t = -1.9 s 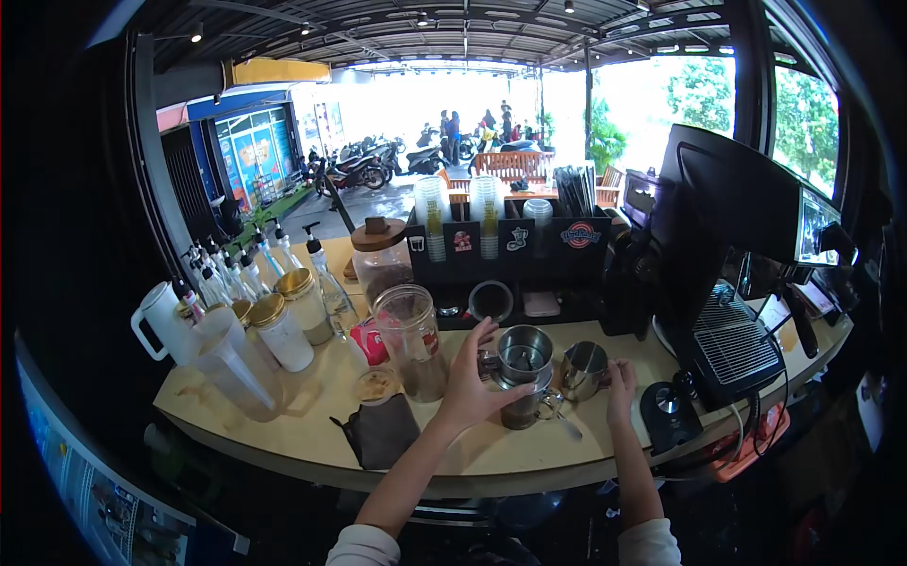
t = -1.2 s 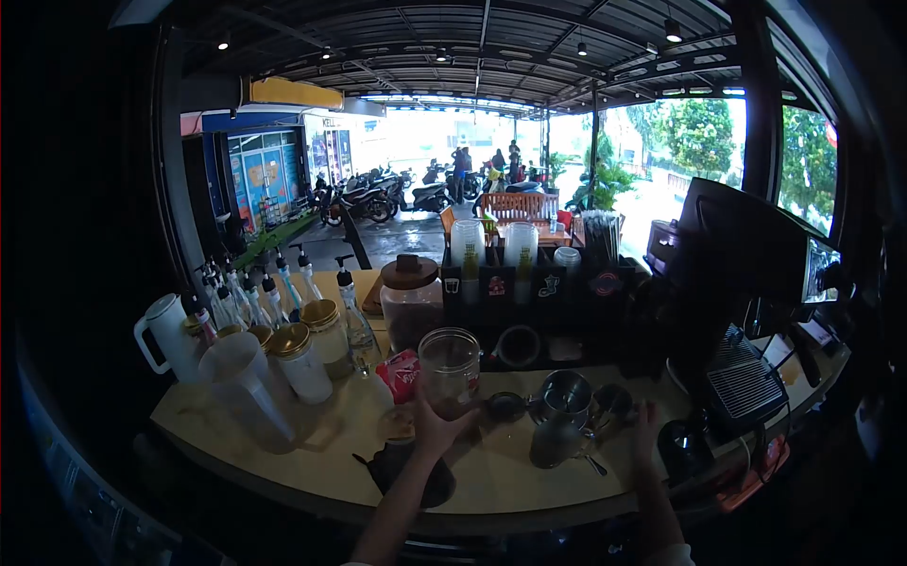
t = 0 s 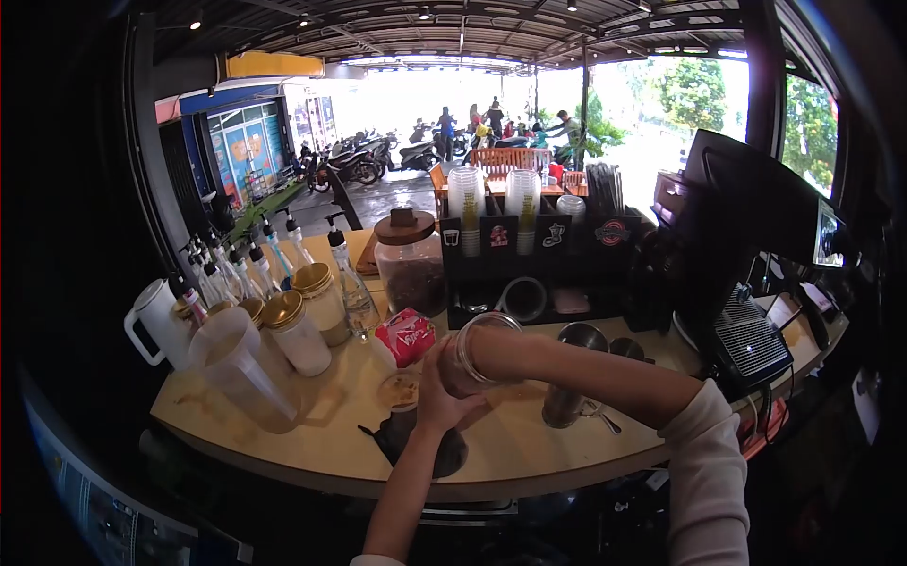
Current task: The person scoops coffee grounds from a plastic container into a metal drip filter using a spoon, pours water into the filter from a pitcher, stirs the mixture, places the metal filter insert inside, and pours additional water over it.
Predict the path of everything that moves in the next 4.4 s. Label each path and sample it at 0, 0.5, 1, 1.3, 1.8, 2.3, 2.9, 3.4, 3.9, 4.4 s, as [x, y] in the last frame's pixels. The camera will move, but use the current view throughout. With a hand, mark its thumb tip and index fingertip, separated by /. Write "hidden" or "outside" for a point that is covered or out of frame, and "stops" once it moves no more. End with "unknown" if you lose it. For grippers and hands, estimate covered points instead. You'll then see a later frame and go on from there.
white plastic spoon: hidden hidden [484, 356] [489, 355] [487, 351] [489, 347] [497, 348] [501, 350] [502, 348] [492, 366]
right hand: [483, 374]/[473, 371] [485, 377]/[482, 370] [506, 348]/[497, 348] [509, 344]/[500, 345] [508, 340]/[498, 343] [509, 335]/[501, 336] [515, 338]/[508, 335] [523, 337]/[512, 335] [527, 334]/[517, 331] [508, 376]/[496, 361]

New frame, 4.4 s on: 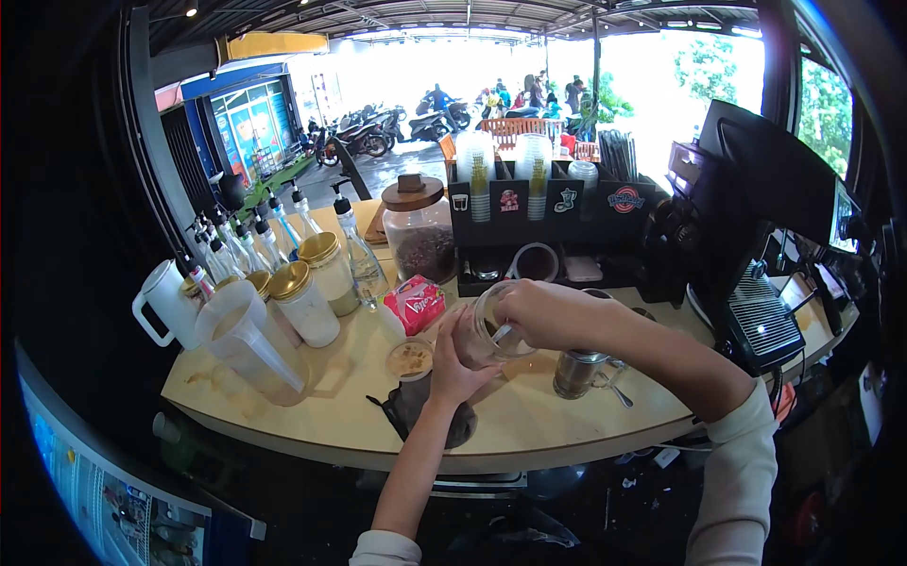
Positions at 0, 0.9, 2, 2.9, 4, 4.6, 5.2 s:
clear plastic coffee container: [490, 325] [493, 330] [486, 316] [471, 313] stops
white plastic spoon: [502, 333] hidden [522, 309] [618, 271] [639, 291] [648, 296] [637, 318]
right hand: [518, 343]/[506, 327] [517, 345]/[503, 338] [548, 296]/[530, 296] [645, 276]/[633, 269] [664, 302]/[658, 288] [673, 311]/[667, 295] [663, 332]/[658, 315]

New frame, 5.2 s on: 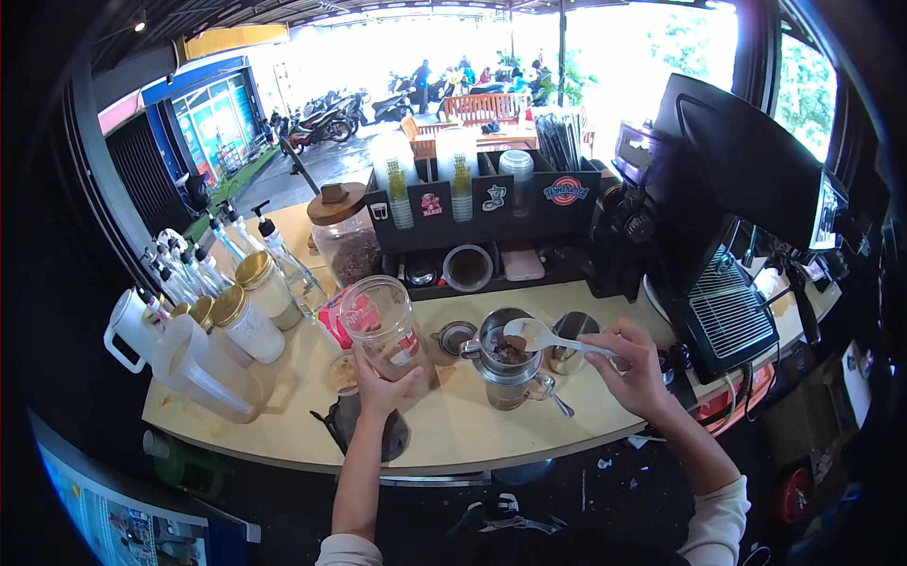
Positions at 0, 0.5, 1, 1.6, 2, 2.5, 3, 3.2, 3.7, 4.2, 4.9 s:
white plastic spoon: [558, 341] [523, 310] hidden hidden hidden hidden hidden hidden hidden hidden hidden
small steel pitcher: [572, 342] [572, 342] [572, 342] [572, 342] [572, 342] [572, 342] [578, 346] [582, 326] [562, 299] [553, 298] [550, 302]
left hand: [418, 369]/[371, 330] [420, 370]/[360, 330] [414, 367]/[354, 327] [387, 375]/[341, 364] [507, 380]/[456, 332] [518, 379]/[480, 324] [517, 384]/[491, 333] stops
right hand: [591, 356]/[584, 338] [556, 325]/[546, 310] [405, 296]/[392, 299] [590, 316]/[589, 296] [602, 335]/[598, 337] [598, 341]/[595, 350] [606, 332]/[612, 340] [610, 306]/[621, 313] [580, 267]/[602, 269] [556, 271]/[581, 261] [545, 278]/[571, 267]

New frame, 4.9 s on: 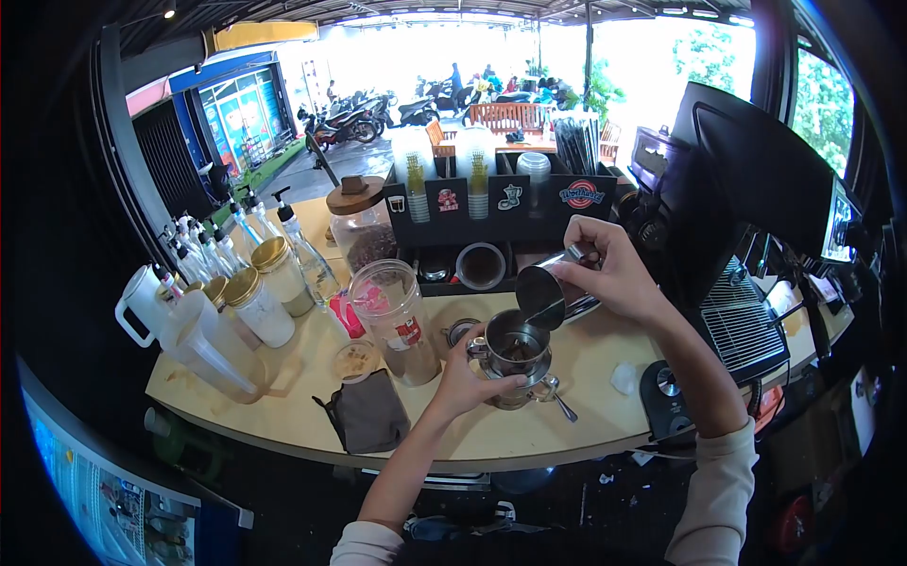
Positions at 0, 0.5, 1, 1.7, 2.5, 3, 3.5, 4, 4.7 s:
small steel pitcher: [556, 293] [552, 290] [549, 288] [555, 287] [559, 281] [554, 283] [583, 290] [588, 334] [587, 341]
right hand: [552, 270]/[579, 260] [549, 269]/[575, 259] [545, 267]/[569, 257] [552, 265]/[575, 256] [551, 257]/[573, 248] [547, 260]/[569, 251] [588, 257]/[608, 260] [606, 311]/[616, 316] [568, 381]/[574, 371]

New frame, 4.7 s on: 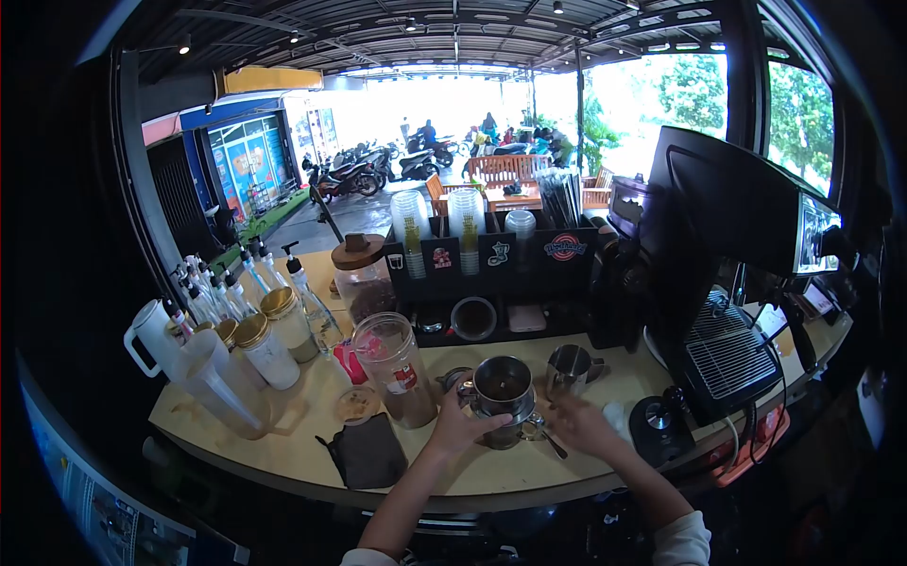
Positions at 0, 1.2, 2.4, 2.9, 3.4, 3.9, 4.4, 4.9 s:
metal spoon: [553, 443] [562, 358] [527, 349] [516, 371] [515, 376] [514, 378] [513, 374] [507, 371]
right hand: [555, 420]/[561, 410] [575, 372]/[571, 364] [534, 335]/[535, 346] [534, 374]/[529, 370] [532, 381]/[528, 369] [528, 381]/[524, 369] [522, 379]/[519, 369] [520, 379]/[518, 371]

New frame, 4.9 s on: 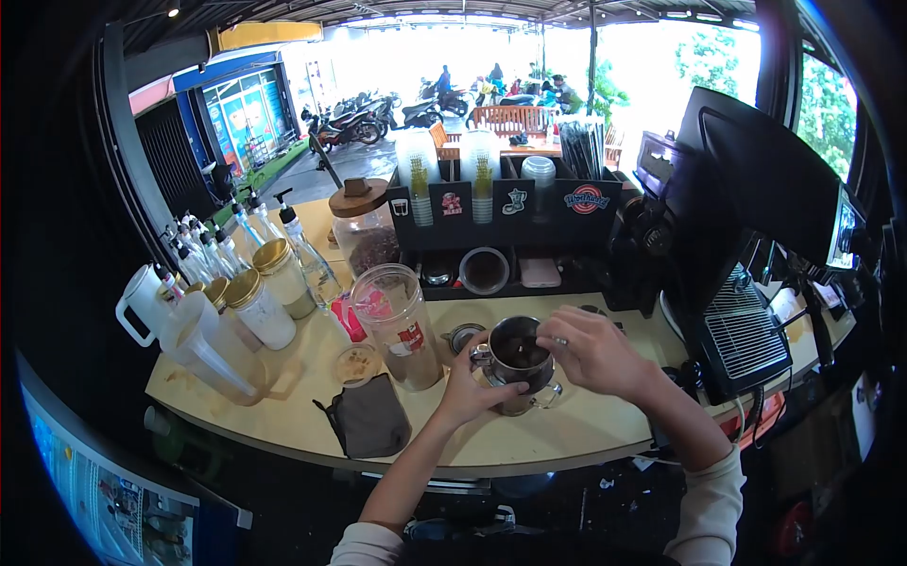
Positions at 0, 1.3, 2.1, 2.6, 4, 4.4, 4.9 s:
metal spoon: [534, 341] [533, 346] [532, 349] [530, 355] [551, 333] [543, 340] [540, 339]
right hand: [544, 348]/[543, 339] [545, 350]/[545, 341] [548, 355]/[544, 345] [543, 360]/[544, 353] [556, 327]/[554, 324] [556, 336]/[553, 332] [551, 339]/[552, 332]

